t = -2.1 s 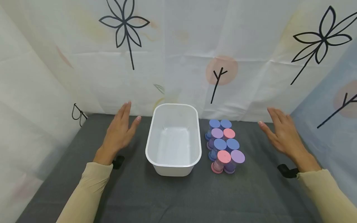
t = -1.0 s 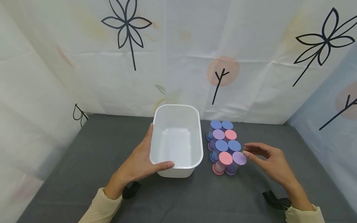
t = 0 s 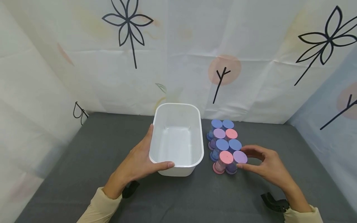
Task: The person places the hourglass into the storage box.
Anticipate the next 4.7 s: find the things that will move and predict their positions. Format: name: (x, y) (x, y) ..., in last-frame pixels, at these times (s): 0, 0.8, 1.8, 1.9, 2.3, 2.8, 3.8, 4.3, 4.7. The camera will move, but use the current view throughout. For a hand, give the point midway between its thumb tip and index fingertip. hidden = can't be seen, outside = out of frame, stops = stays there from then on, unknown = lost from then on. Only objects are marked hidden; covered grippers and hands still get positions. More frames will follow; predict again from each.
purple hourglass: (235, 163) (236, 163) (253, 159) (255, 158) (255, 147) (228, 122) (176, 102) (171, 110) (169, 117)
right hand: (240, 159) (239, 160) (262, 156) (265, 154) (264, 142) (234, 114) (176, 93) (169, 102) (165, 110)

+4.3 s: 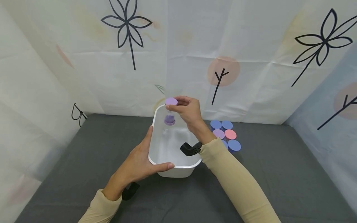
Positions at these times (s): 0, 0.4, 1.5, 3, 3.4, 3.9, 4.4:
purple hourglass: (171, 111) (168, 119) (169, 126) stops
right hand: (168, 103) (164, 111) (165, 121) (168, 117) (176, 108) (198, 118) (225, 140)

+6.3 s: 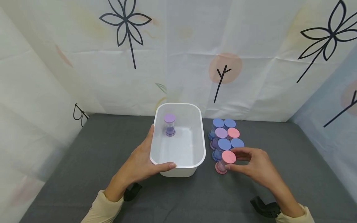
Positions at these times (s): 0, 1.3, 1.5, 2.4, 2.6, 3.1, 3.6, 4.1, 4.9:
pink hourglass: (225, 162) (229, 141) (220, 130) (188, 106) (185, 105) (181, 110) (181, 116) (181, 122) (181, 125)
right hand: (228, 160) (232, 134) (222, 124) (187, 96) (183, 96) (179, 102) (178, 109) (179, 117) (180, 121)

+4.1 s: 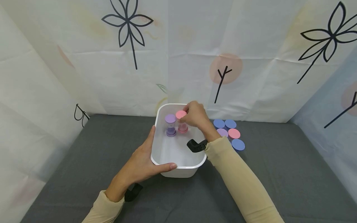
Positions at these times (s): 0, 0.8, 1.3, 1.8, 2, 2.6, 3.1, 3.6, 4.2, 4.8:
right hand: (180, 118) (181, 121) (182, 122) (182, 122) (181, 120) (180, 113) (188, 111) (219, 125) (242, 139) (239, 147)

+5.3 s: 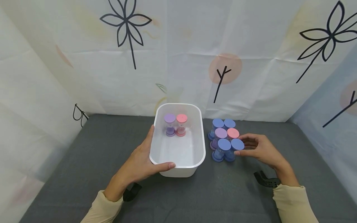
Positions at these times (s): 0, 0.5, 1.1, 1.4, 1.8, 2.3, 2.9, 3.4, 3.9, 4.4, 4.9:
blue hourglass: (234, 151) (240, 148) (245, 142) (243, 139) (225, 131) (194, 121) (177, 126) (175, 131) (172, 132) (170, 134) (169, 134)
right hand: (237, 147) (244, 144) (249, 137) (246, 134) (227, 125) (194, 116) (175, 121) (172, 128) (169, 129) (167, 130) (166, 130)

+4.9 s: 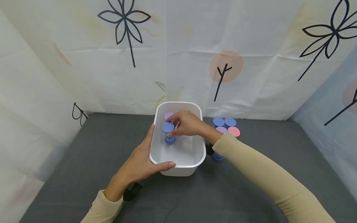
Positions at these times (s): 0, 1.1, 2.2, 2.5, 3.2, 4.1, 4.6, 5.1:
right hand: (166, 129) (169, 130) (201, 130) (215, 134) (230, 138) (229, 144) (228, 145) (226, 147)

